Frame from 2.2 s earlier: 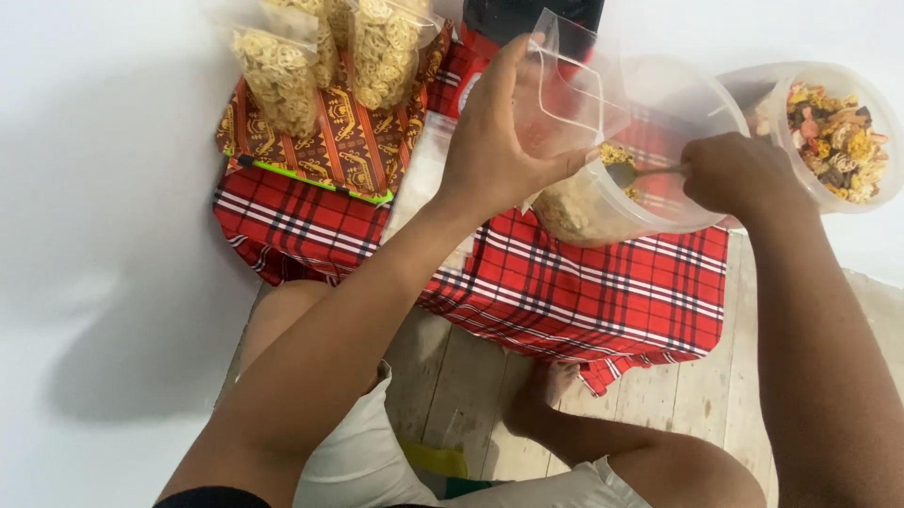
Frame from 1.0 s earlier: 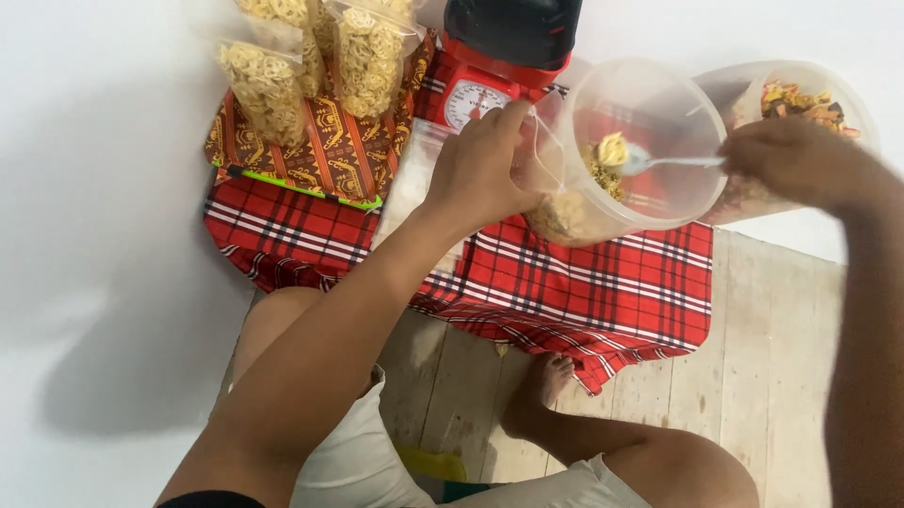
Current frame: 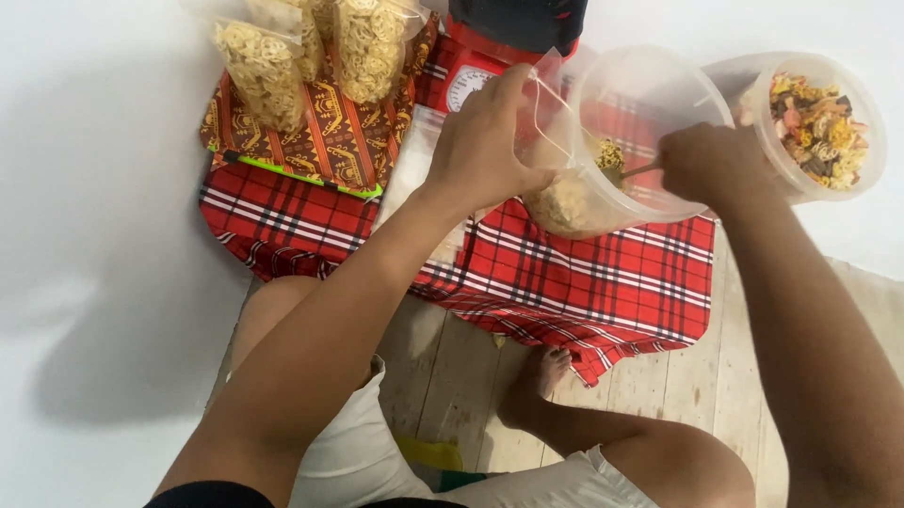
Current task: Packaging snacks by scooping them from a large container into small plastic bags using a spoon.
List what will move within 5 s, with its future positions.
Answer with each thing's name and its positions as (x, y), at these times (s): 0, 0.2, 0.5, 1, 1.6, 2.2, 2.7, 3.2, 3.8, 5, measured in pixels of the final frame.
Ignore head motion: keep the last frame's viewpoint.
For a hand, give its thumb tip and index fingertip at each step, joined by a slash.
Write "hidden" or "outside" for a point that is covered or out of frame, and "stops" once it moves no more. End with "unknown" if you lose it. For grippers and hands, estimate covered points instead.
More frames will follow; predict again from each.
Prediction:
clear plastic zip bag: (542, 124) (543, 125) (540, 125) (541, 125) (538, 141) (543, 152) (555, 156) (557, 149) (550, 140) (545, 125)
metal spoon: (640, 169) (633, 172) (639, 172) (637, 173) (635, 168) (678, 137) (720, 94) (671, 110) (737, 64) (645, 170)
left hand: (547, 177)/(530, 67) (546, 177)/(531, 63) (543, 175)/(529, 63) (546, 176)/(528, 66) (541, 178)/(530, 83) (532, 188)/(534, 92) (560, 197)/(545, 96) (568, 194)/(545, 86) (557, 182)/(541, 90) (556, 174)/(536, 68)
right hand: (682, 167)/(675, 167) (668, 167)/(661, 173) (668, 162)/(663, 169) (659, 164)/(653, 171) (688, 166)/(678, 167) (737, 139)/(738, 134) (789, 96)/(774, 115) (756, 103)/(751, 123) (832, 59)/(842, 85) (693, 169)/(683, 169)

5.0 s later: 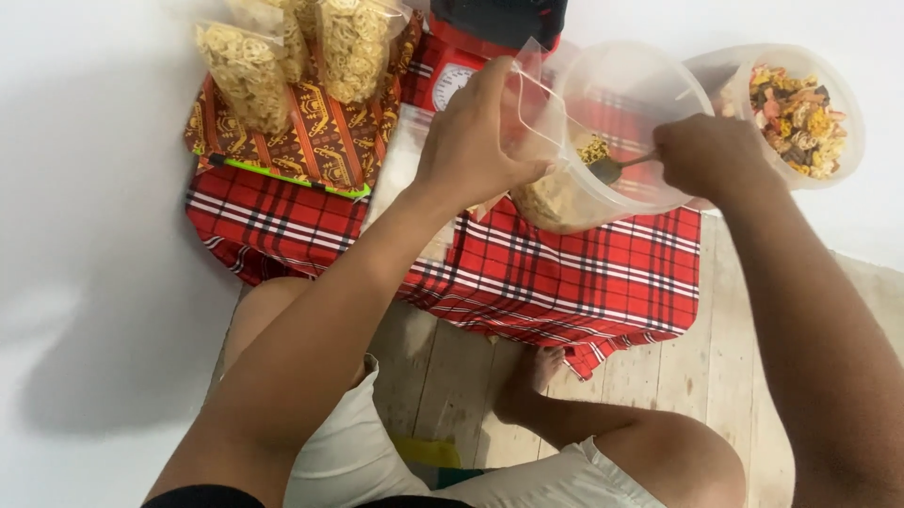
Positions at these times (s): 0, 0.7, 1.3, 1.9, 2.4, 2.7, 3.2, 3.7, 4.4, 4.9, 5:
clear plastic zip bag: (527, 120) (527, 125) (529, 123) (532, 131) (533, 150) (532, 140) (520, 121) (521, 116) (530, 145) (546, 166) (549, 175)
metal spoon: (630, 162) (632, 176) (631, 174) (643, 161) (649, 107) (685, 65) (609, 166) (616, 153) (670, 138) (636, 134) (609, 149)
left hand: (540, 169)/(515, 62) (542, 171)/(519, 67) (537, 174)/(516, 67) (529, 180)/(520, 75) (530, 188)/(524, 88) (531, 181)/(523, 78) (530, 173)/(506, 62) (531, 166)/(504, 61) (532, 188)/(518, 84) (540, 197)/(532, 114) (559, 211)/(534, 127)
right hand: (676, 161)/(667, 160) (665, 168)/(660, 174) (652, 169)/(648, 179) (695, 156)/(691, 161) (725, 102)/(736, 112) (749, 97)/(773, 92) (618, 163)/(625, 170) (651, 150)/(653, 160) (731, 137)/(727, 151) (689, 122)/(705, 133) (645, 143)/(693, 158)

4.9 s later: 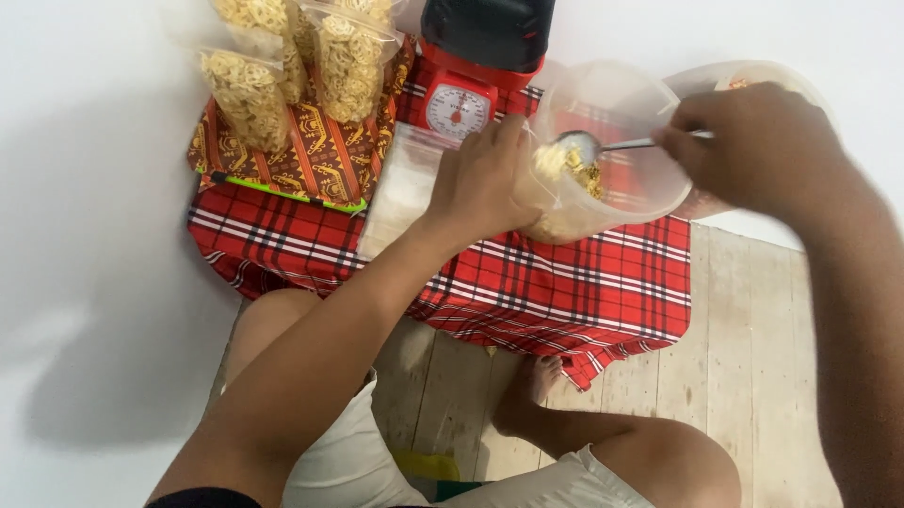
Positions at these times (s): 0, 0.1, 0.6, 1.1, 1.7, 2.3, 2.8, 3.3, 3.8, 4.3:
clear plastic zip bag: (537, 176) (540, 186) (546, 240) (538, 242) (531, 240) (536, 241) (534, 239) (539, 237) (535, 240) (543, 233)
metal spoon: (621, 144) (596, 159) (563, 220) (558, 239) (543, 243) (558, 242) (548, 246) (547, 244) (537, 246) (560, 243)
left hand: (533, 207)/(521, 128) (551, 220)/(524, 140) (530, 236)/(526, 211) (513, 268)/(519, 233) (520, 280)/(528, 238) (514, 277)/(521, 239) (513, 274)/(524, 239) (517, 279)/(522, 237) (534, 275)/(529, 237) (519, 277)/(524, 235)
right hand: (671, 131)/(688, 142) (629, 153)/(676, 166) (594, 223)/(601, 219) (600, 245)/(592, 244) (578, 239)/(572, 245) (600, 243)/(595, 254) (592, 245)/(582, 252) (590, 249)/(581, 253) (575, 247)/(564, 248) (600, 249)/(597, 242)

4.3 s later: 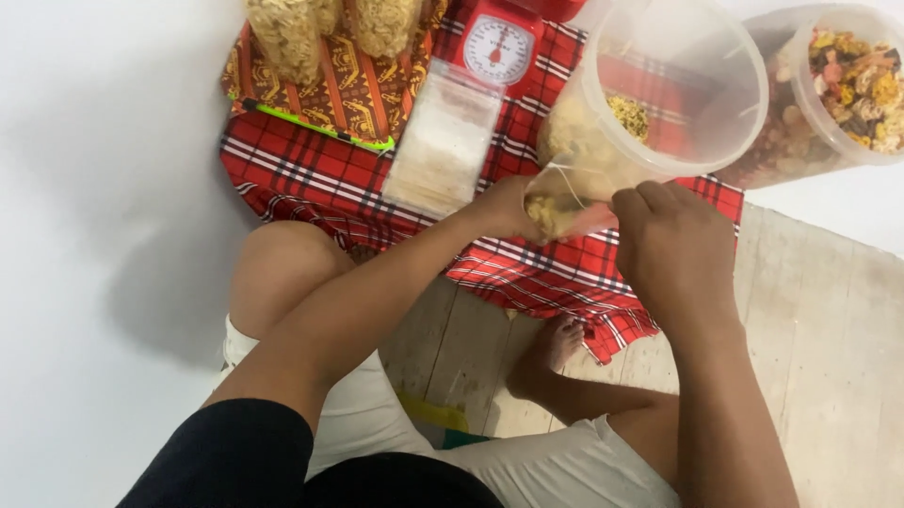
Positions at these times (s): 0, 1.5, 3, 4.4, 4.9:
clear plastic zip bag: (568, 200) (568, 181) (567, 186) (564, 192) (560, 194)
metal spoon: (582, 203) (580, 186) (574, 192) (575, 202) (566, 194)
left hand: (538, 244)/(547, 201) (569, 219)/(532, 162) (564, 231)/(529, 160) (567, 229)/(535, 167) (576, 231)/(536, 171)
right hand: (625, 212)/(623, 205) (610, 179)/(629, 195) (616, 195)/(608, 202) (622, 202)/(610, 208) (615, 201)/(602, 206)

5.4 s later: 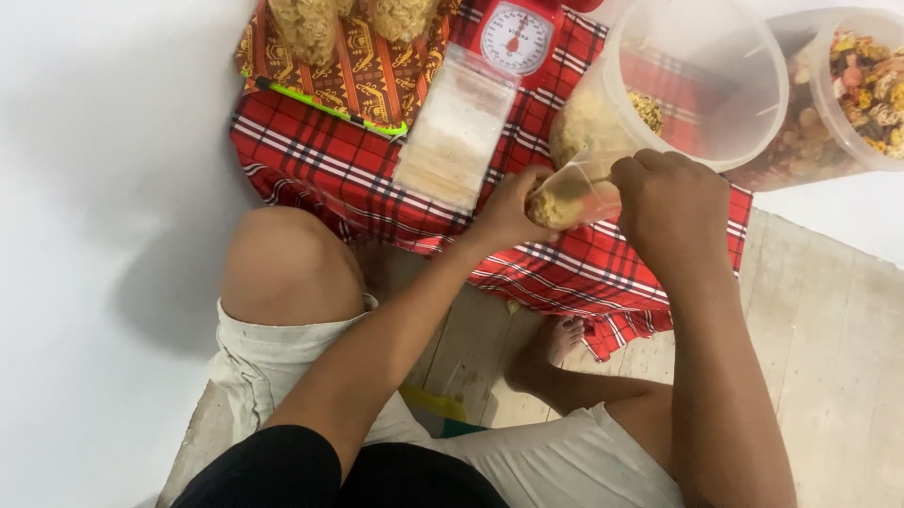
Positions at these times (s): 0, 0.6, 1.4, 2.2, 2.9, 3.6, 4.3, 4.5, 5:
clear plastic zip bag: (576, 195) (619, 198) (600, 190) (598, 189) (587, 192) (603, 202) (604, 208) (593, 209) (611, 217)
metal spoon: (593, 182) (659, 181) (631, 171) (629, 183) (606, 188) (634, 197) (633, 217) (604, 223) (635, 212)
left hand: (556, 245)/(550, 181) (529, 184)/(563, 183) (495, 167)/(538, 180) (487, 166)/(534, 175) (492, 163)/(535, 173) (498, 161)/(540, 173) (503, 163)/(551, 179) (511, 165)/(555, 181) (515, 168)/(554, 184)
right hand: (640, 180)/(625, 184) (729, 173)/(730, 164) (709, 178)/(715, 179) (715, 189)/(714, 200) (678, 192)/(679, 199) (728, 214)/(725, 218) (721, 229)/(717, 235) (683, 257)/(666, 229) (735, 267)/(713, 245)

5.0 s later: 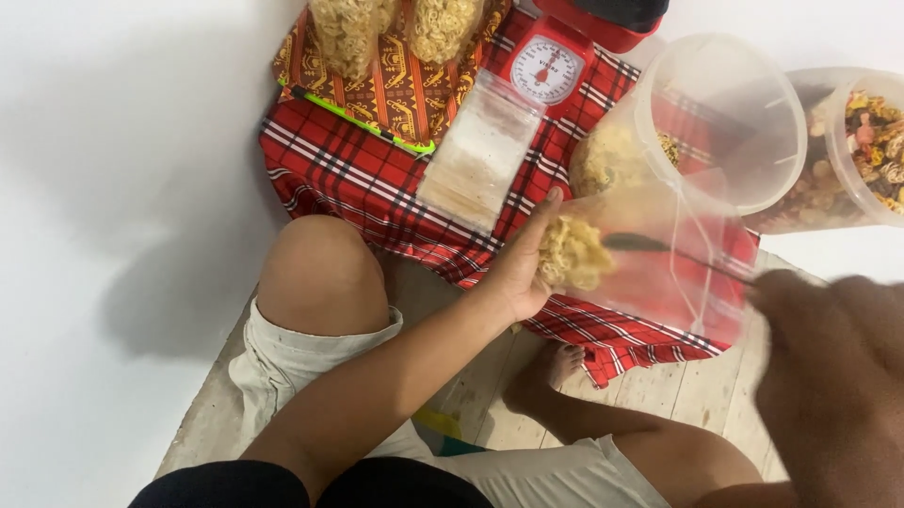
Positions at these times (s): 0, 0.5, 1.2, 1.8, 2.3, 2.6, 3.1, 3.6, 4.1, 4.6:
clear plastic zip bag: (643, 251) (640, 256) (640, 250) (632, 229) (599, 220) (598, 217) (592, 206) (591, 209) (601, 211) (596, 156)
metal spoon: (678, 253) (669, 266) (679, 258) (667, 226) (642, 219) (629, 216) (608, 211) (607, 218) (626, 215) (805, 151)
left hand: (552, 197)/(584, 213) (551, 202)/(582, 225) (551, 197)/(581, 217) (536, 187)/(579, 195) (620, 276)/(615, 138) (604, 271)/(615, 164) (599, 237)/(607, 165) (594, 246)/(603, 167) (610, 240)/(609, 174) (615, 193)/(617, 98)
right hand: (778, 314)/(759, 292) (777, 334)/(749, 297) (783, 332)/(753, 291) (734, 254)/(739, 228) (621, 218)/(631, 228) (625, 213)/(628, 221) (638, 247)/(627, 224) (638, 244)/(631, 225) (669, 233)/(664, 236) outside/(893, 177)

